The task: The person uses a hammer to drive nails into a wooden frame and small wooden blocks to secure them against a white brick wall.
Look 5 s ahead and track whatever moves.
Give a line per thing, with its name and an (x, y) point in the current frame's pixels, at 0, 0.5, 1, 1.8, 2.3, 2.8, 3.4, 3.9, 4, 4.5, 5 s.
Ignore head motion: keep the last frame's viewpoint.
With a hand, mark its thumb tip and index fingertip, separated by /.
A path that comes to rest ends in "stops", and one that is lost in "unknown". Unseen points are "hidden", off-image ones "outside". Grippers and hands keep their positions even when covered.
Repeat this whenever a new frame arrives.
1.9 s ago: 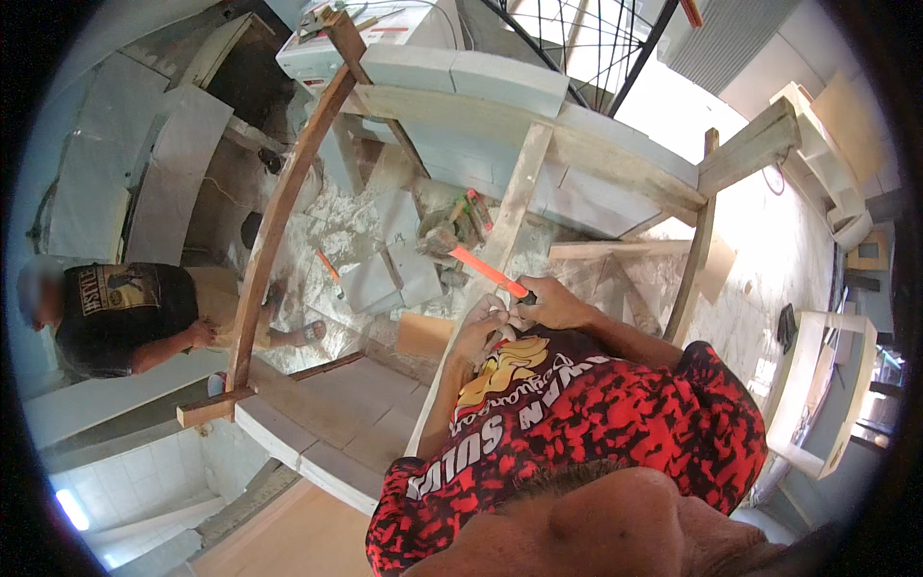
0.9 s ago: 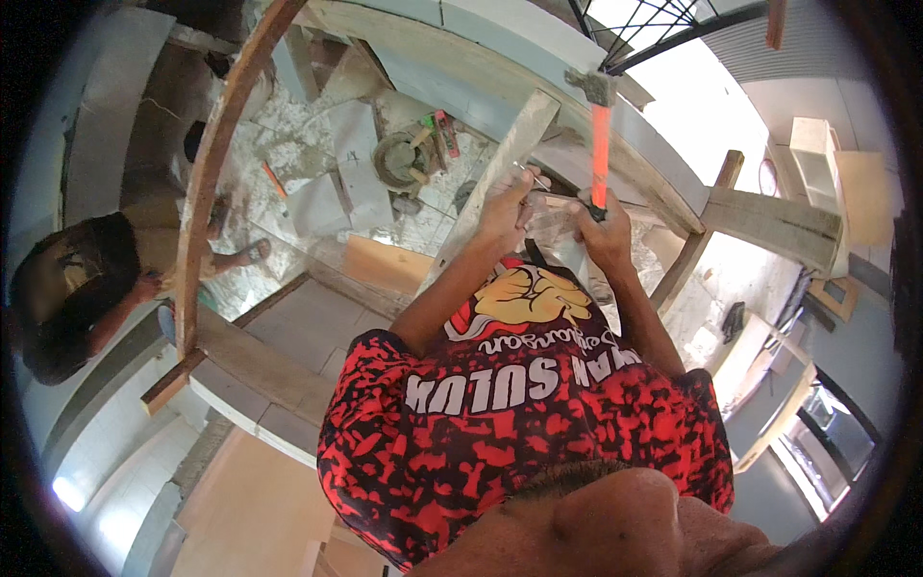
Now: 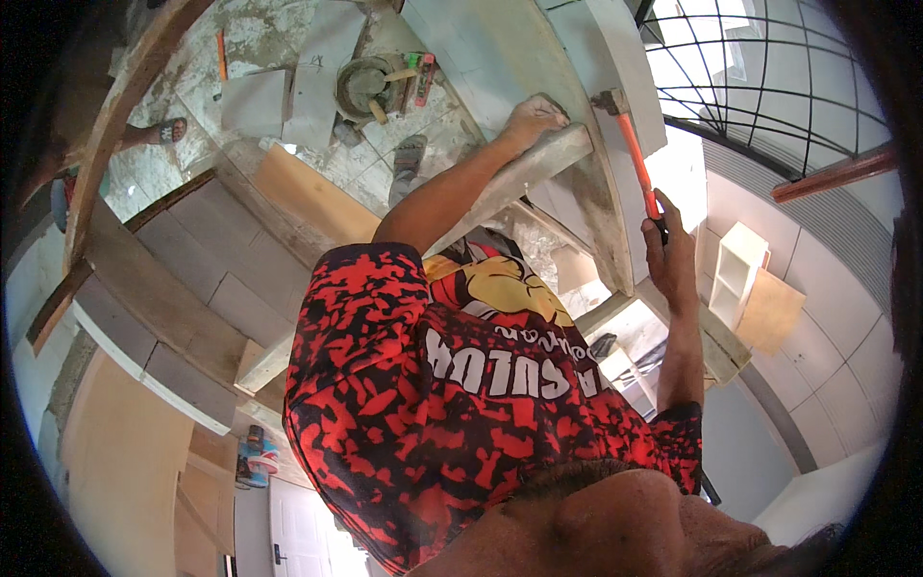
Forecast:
hammer with orange handle: (636, 156) (588, 113) (553, 97) (569, 123) (568, 118) (540, 121) (557, 133) (579, 106) (610, 111) (593, 247) (525, 200)
left hand: (562, 118)/(558, 115) (572, 126)/(572, 123) (576, 131)/(572, 129) (572, 137)/(573, 131) (574, 138)/(571, 133) (576, 141)/(578, 135) (577, 146)/(577, 140) (576, 148)/(577, 134) (571, 167)/(572, 148) (580, 159)/(552, 145) (544, 140)/(497, 125)
right hand: (653, 220)/(660, 190) (646, 177)/(629, 132) (634, 159)/(599, 116) (640, 170)/(607, 131) (641, 172)/(609, 133) (631, 183)/(589, 141) (641, 192)/(598, 154) (660, 178)/(625, 130) (670, 181)/(656, 136) (590, 291)/(588, 286) (533, 229)/(521, 228)

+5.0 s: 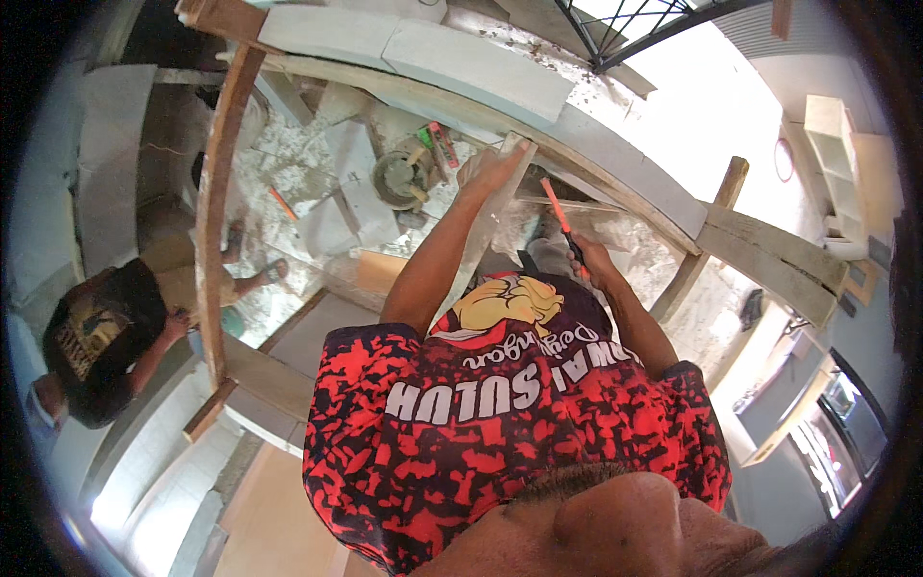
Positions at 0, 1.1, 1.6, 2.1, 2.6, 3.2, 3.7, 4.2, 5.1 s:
hammer with orange handle: (557, 211) (526, 200) (567, 221) (552, 175) (560, 183) (574, 201) (489, 180) (577, 171) (591, 179)
left hand: (526, 151)/(491, 160) (506, 173)/(469, 170) (505, 168)/(481, 165) (517, 173)/(494, 170) (521, 171)/(487, 162) (428, 170)/(451, 180) (452, 194)/(470, 196) (535, 217)/(536, 203) (519, 195)/(523, 192)
right hand: (577, 234)/(568, 238) (549, 226)/(534, 224) (579, 254)/(582, 239) (573, 222)/(574, 194) (576, 223)/(579, 200) (580, 244)/(588, 229) (508, 237)/(520, 226) (547, 229)/(557, 227) (553, 185)/(559, 184)

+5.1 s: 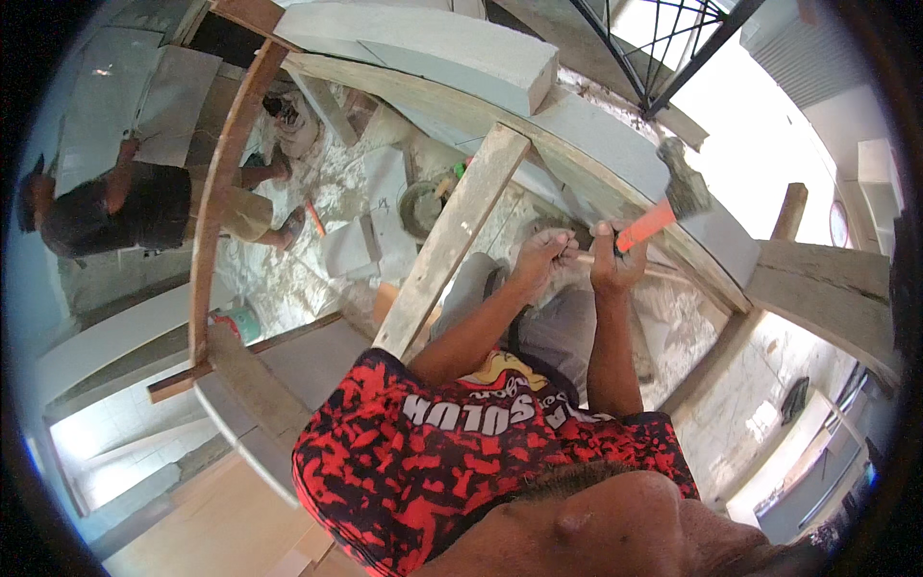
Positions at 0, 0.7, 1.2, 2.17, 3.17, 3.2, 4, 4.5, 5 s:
hammer with orange handle: (652, 221) (615, 197) (623, 220) (598, 170) (630, 201) (630, 201) (586, 169) (583, 161) (607, 229)
metal nail: (577, 254) (422, 171) (530, 218) hidden (559, 192) (555, 192) (536, 172) (535, 166) (532, 162)
left hand: (563, 236)/(569, 234) (378, 144)/(378, 126) (540, 143)/(546, 130) (561, 127)/(559, 122) (561, 119)/(572, 113) (563, 116)/(574, 109) (529, 114)/(544, 107) stops
right hand: (605, 224)/(612, 223) (592, 224)/(583, 204) (589, 257)/(594, 229) (580, 214)/(579, 186) (596, 228)/(601, 196) (597, 229)/(602, 197) (575, 203)/(568, 184) (571, 191)/(579, 172) (586, 217)/(582, 191)

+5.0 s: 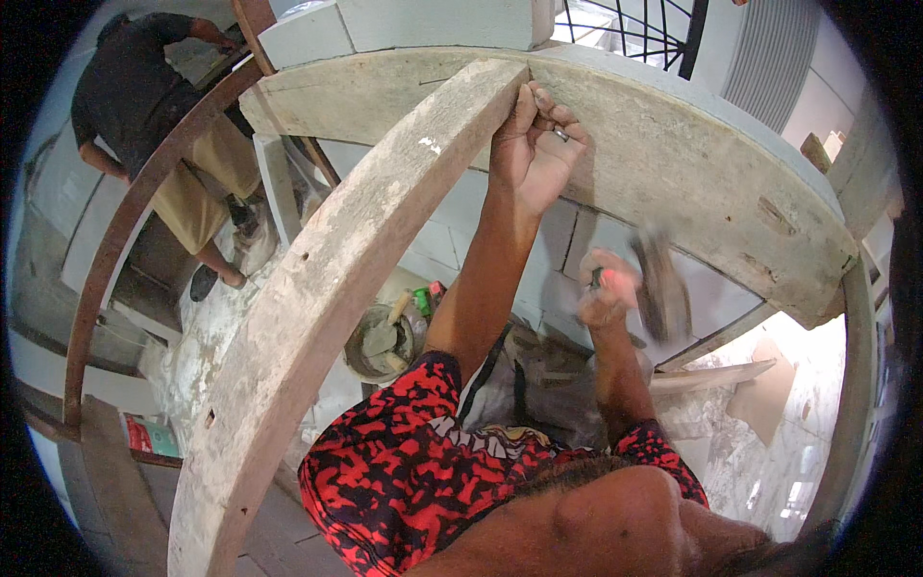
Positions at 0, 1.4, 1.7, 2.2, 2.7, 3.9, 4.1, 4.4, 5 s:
hammer with orange handle: (632, 283) (635, 234) (622, 229) (602, 215) (622, 209) (634, 229) (636, 210) (643, 209) (610, 213)
metal nail: (531, 81) (564, 99) stops
left hand: (518, 91)/(530, 89) (466, 105)/(464, 59) (472, 95)/(466, 58) (495, 104)/(487, 65) (498, 101)/(493, 65) (515, 93)/(516, 57) (512, 96)/(518, 69) (516, 98)/(519, 72) unknown
right hand: (601, 271)/(587, 242) (627, 281)/(610, 272) (622, 278)/(602, 271) (603, 262)/(582, 254) (615, 257)/(595, 246) (597, 271)/(574, 254) (601, 257)/(579, 242) (610, 253)/(585, 234) (588, 253)/(572, 255)

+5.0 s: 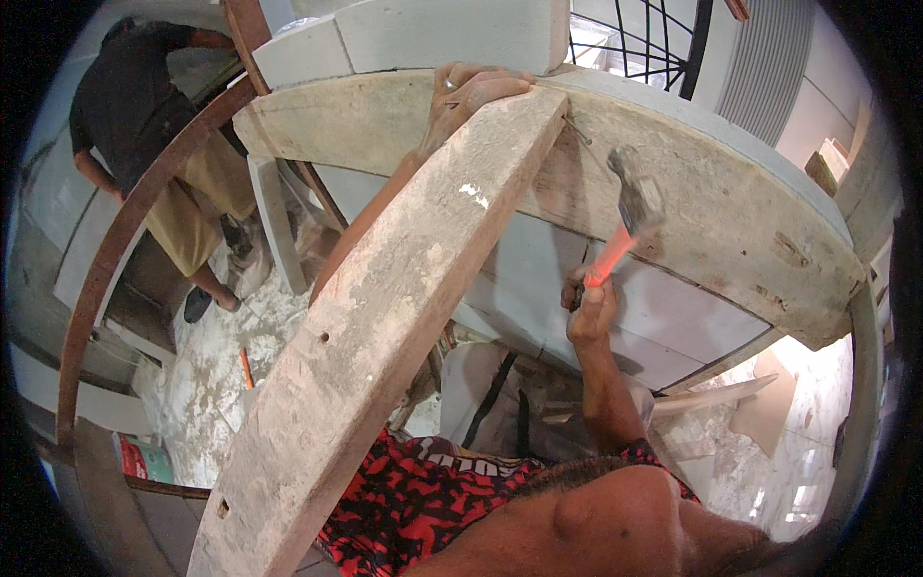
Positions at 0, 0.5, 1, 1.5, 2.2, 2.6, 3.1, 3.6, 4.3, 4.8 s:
hammer with orange handle: (617, 245) (654, 375) (612, 231) (672, 404) (686, 405) (610, 230) (651, 300) (613, 238) (660, 331) (520, 363)
right hand: (595, 288)/(577, 288) (608, 327)/(580, 319) (593, 277)/(581, 282) (619, 351)/(597, 345) (638, 346)/(597, 335) (610, 299)/(564, 318) (607, 329)/(574, 315) (586, 289)/(577, 299) (610, 339)/(591, 331) (531, 382)/(530, 375)

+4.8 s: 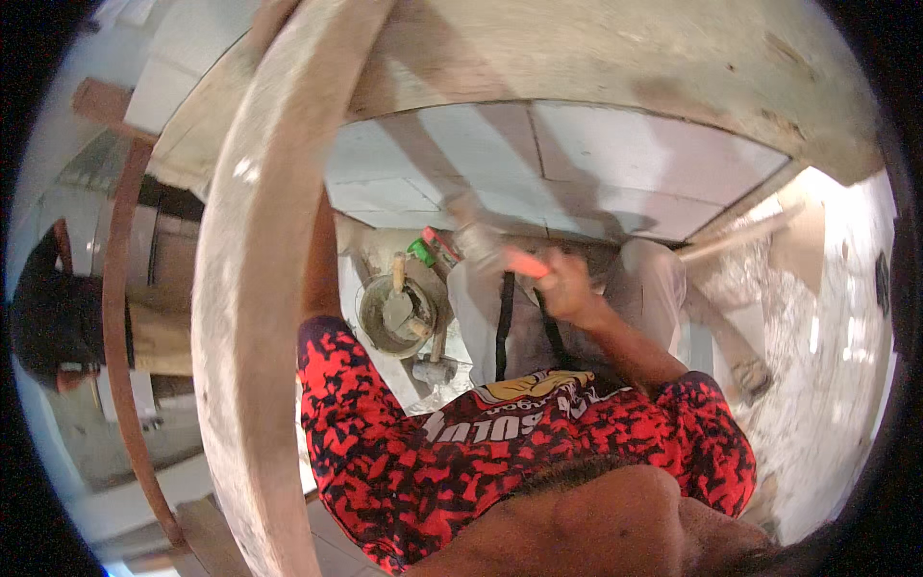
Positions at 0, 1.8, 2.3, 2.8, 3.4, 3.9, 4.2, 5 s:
hammer with orange handle: (516, 260) (667, 241) (677, 197) (692, 250) (664, 283) (606, 268) (594, 248) (595, 244)
left hand: (380, 31)/outside (569, 328)/(579, 324) (560, 303)/(565, 300) (525, 290)/(531, 283) (514, 298)/(515, 292) (546, 409)/(545, 408) (549, 426)/(548, 426) (557, 389)/(560, 380)
right hand: (532, 277)/(533, 267) (670, 267)/(653, 272) (654, 233)/(641, 235) (681, 281)/(669, 279) (654, 317)/(646, 321) (607, 298)/(611, 302) (596, 286)/(597, 286) (605, 278)/(604, 274)

